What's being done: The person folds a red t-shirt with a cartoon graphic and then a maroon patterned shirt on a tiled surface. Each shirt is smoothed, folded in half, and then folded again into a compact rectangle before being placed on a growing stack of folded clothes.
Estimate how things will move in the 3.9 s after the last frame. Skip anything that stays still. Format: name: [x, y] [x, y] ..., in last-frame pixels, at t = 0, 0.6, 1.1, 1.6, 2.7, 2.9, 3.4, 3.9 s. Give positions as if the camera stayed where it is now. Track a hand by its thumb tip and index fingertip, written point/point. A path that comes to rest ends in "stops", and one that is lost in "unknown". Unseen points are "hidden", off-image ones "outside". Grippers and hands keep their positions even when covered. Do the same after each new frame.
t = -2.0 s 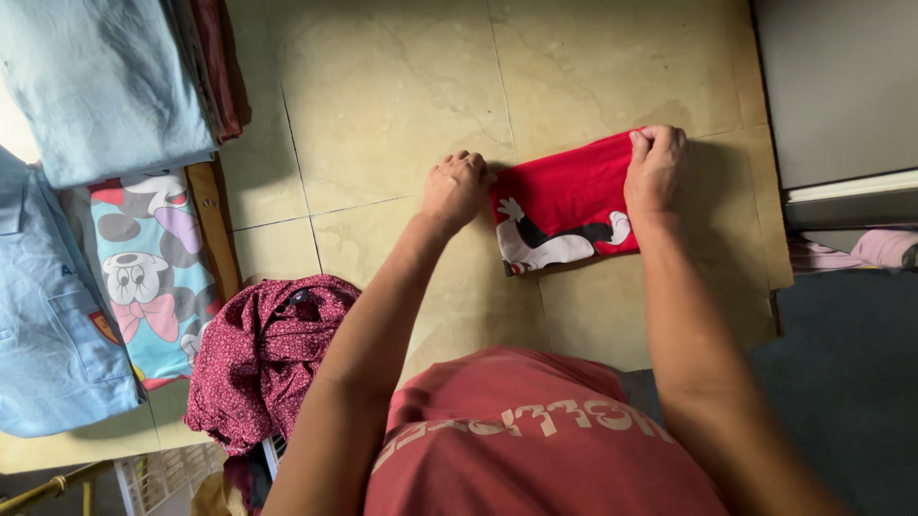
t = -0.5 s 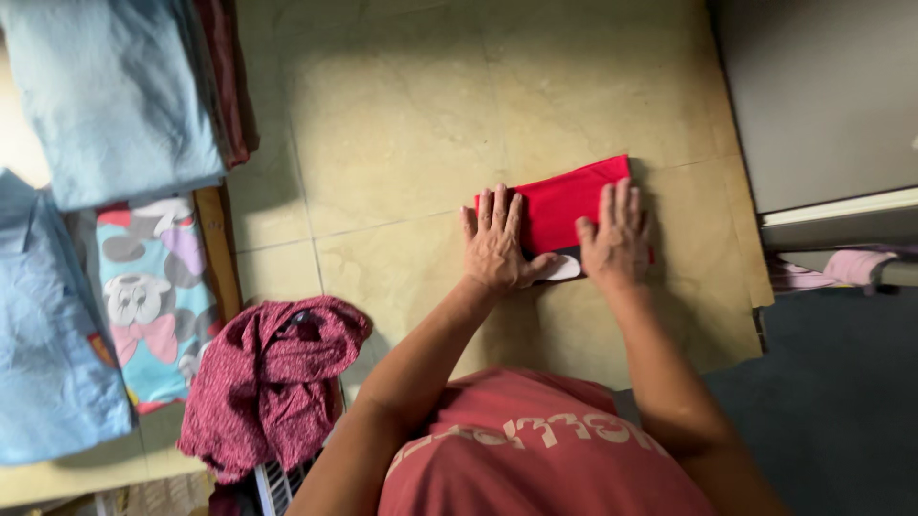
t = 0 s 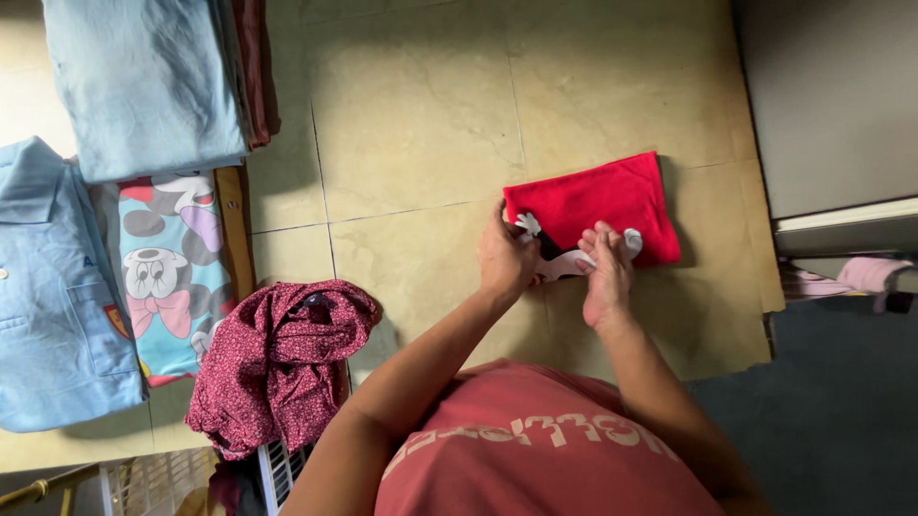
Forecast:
red cartoon t-shirt: [591, 215] [596, 218] [523, 219] [509, 226] [481, 226] [484, 235] stops
left hand: [534, 242]/[500, 199] [551, 244]/[555, 231] [496, 297]/[504, 286] [521, 279]/[471, 222] [498, 249]/[484, 210] [497, 262]/[468, 220] [478, 256]/[436, 212] [462, 237]/[419, 201]
right hand: [605, 234]/[599, 224] [634, 242]/[582, 244] [588, 179]/[550, 171] [530, 211]/[524, 180] [496, 215]/[503, 179] [492, 221]/[510, 180] stops

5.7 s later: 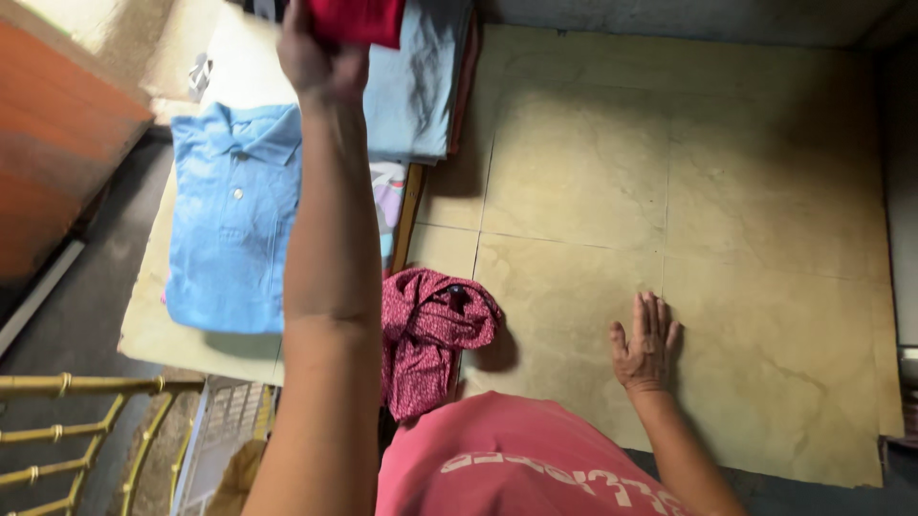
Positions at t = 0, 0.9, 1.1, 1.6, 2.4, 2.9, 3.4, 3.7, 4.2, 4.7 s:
red cartoon t-shirt: [351, 17] [384, 78] stops
maroon patterned shirt: [430, 333] [388, 365] [392, 380] [544, 320] [600, 254] [633, 232] [702, 115] [634, 190] [637, 224] [631, 229]
left hand: outside [461, 321]/[448, 312] [458, 350]/[445, 326] [445, 275]/[450, 274] [526, 328]/[528, 313] [480, 188]/[486, 167] [368, 39]/[365, 34] [466, 271]/[472, 266] [463, 330]/[470, 328] [526, 328]/[524, 294]
right hand: [613, 323]/[640, 295] [475, 343]/[478, 286] [492, 333]/[479, 309] [647, 274]/[645, 276] [651, 303]/[664, 290] [886, 190]/[868, 180] outside [800, 328]/[787, 321] [799, 389]/[802, 386] [656, 336]/[672, 319]

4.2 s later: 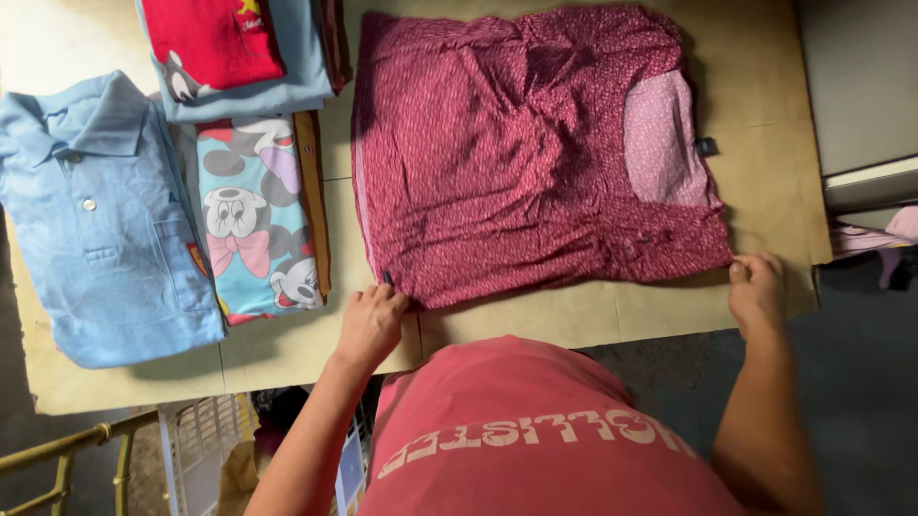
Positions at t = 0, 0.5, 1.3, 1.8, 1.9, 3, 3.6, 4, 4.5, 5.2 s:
maroon patterned shirt: [528, 158] [512, 172] [530, 175] [523, 177] [524, 176] [524, 190] [520, 181] [540, 169] [540, 171] [541, 182]
left hand: [393, 310]/[400, 305] [455, 290]/[444, 255] [501, 261]/[491, 217] [442, 245]/[396, 212] [447, 233]/[406, 202] [426, 232]/[381, 202] [631, 167]/[643, 141] [696, 148]/[700, 113] [701, 137]/[699, 108] [464, 119]/[446, 81]
right hand: [731, 265]/[734, 260] [589, 255]/[602, 233] [530, 234]/[527, 202] [605, 191]/[635, 169] [589, 193]/[604, 171] [566, 206]/[598, 167] [598, 212]/[632, 179] [607, 208]/[642, 177] [608, 214]/[645, 179] [571, 120]/[588, 90]

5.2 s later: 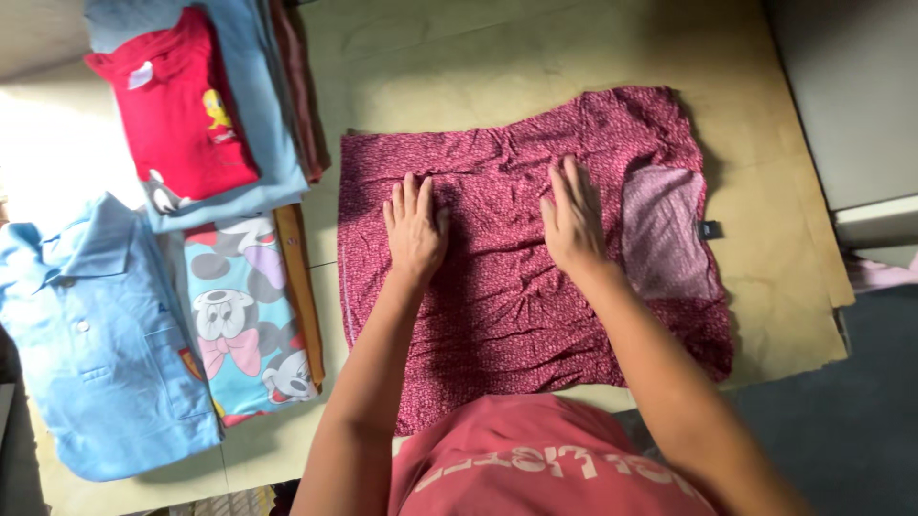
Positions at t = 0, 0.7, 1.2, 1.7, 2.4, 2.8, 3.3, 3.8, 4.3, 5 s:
left hand: [446, 207]/[424, 175] [435, 151]/[428, 151] [446, 143]/[405, 106] [501, 178]/[492, 150] [419, 153]/[372, 116] [397, 146]/[342, 119] [530, 168]/[518, 128] [420, 149]/[385, 114] [391, 143]/[345, 111] [432, 173]/[393, 140]
right hand: [548, 197]/[561, 166] [512, 165]/[510, 149] [466, 209]/[494, 157] [531, 155]/[541, 137] [514, 163]/[556, 111] [515, 160]/[557, 112] [521, 171]/[555, 108] [515, 163]/[559, 113] [524, 151]/[549, 114] [601, 183]/[621, 153]

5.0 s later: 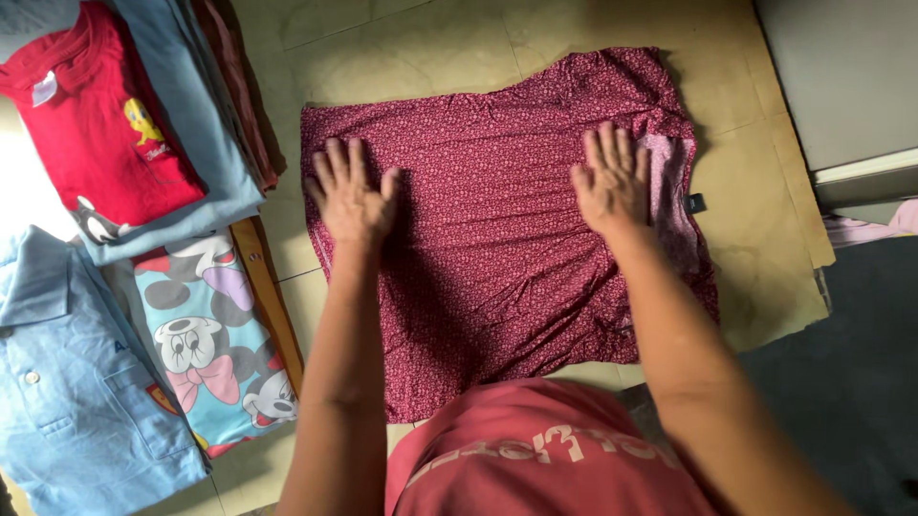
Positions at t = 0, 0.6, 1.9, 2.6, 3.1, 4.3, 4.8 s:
maroon patterned shirt: [505, 232] [507, 228] [508, 229] [506, 234] [507, 234] [505, 200] [504, 203]
left hand: [396, 168]/[352, 136] [486, 189]/[470, 140] [417, 231]/[374, 201] [405, 212]/[367, 186] [354, 229]/[311, 206] [484, 230]/[453, 196] [373, 273]/[331, 250]
right hand: [574, 160]/[592, 126] [591, 167]/[603, 133] [585, 170]/[598, 135] [586, 172]/[599, 138] [585, 172]/[602, 136] [536, 202]/[549, 165] [534, 203]/[550, 165]

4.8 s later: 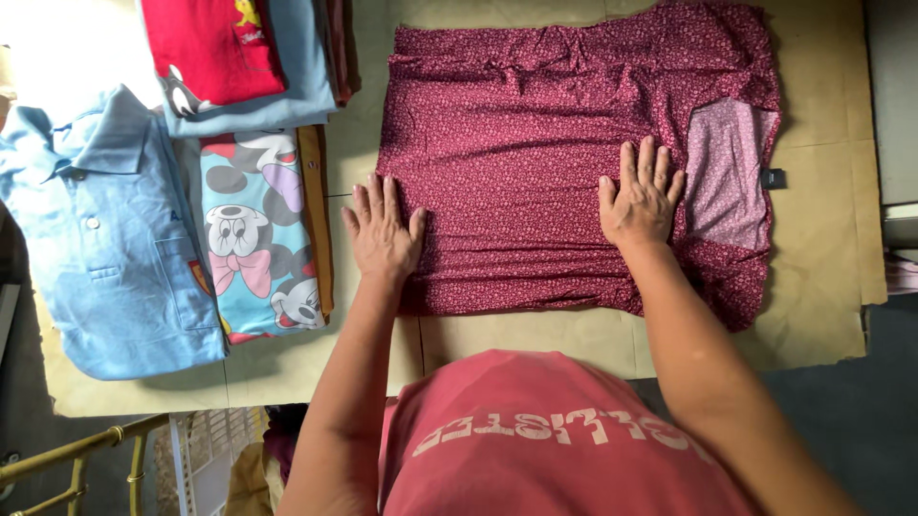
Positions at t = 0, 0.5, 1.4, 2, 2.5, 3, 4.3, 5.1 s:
maroon patterned shirt: [574, 169] [574, 168] [577, 171] [576, 167] [561, 166] [553, 170] [566, 176] [581, 174]
left hand: [422, 209]/[386, 176] [492, 191]/[455, 147] [434, 148]/[392, 117] [497, 235]/[468, 195] [413, 243]/[378, 212] [406, 229]/[366, 201] [465, 239]/[426, 199] [493, 239]/[458, 194]
right hand: [604, 176]/[630, 141] [603, 175]/[629, 139] [607, 174]/[632, 139] [603, 176]/[629, 139] [633, 161]/[637, 130] [643, 254]/[680, 228] [688, 263]/[740, 248] [692, 231]/[746, 212]

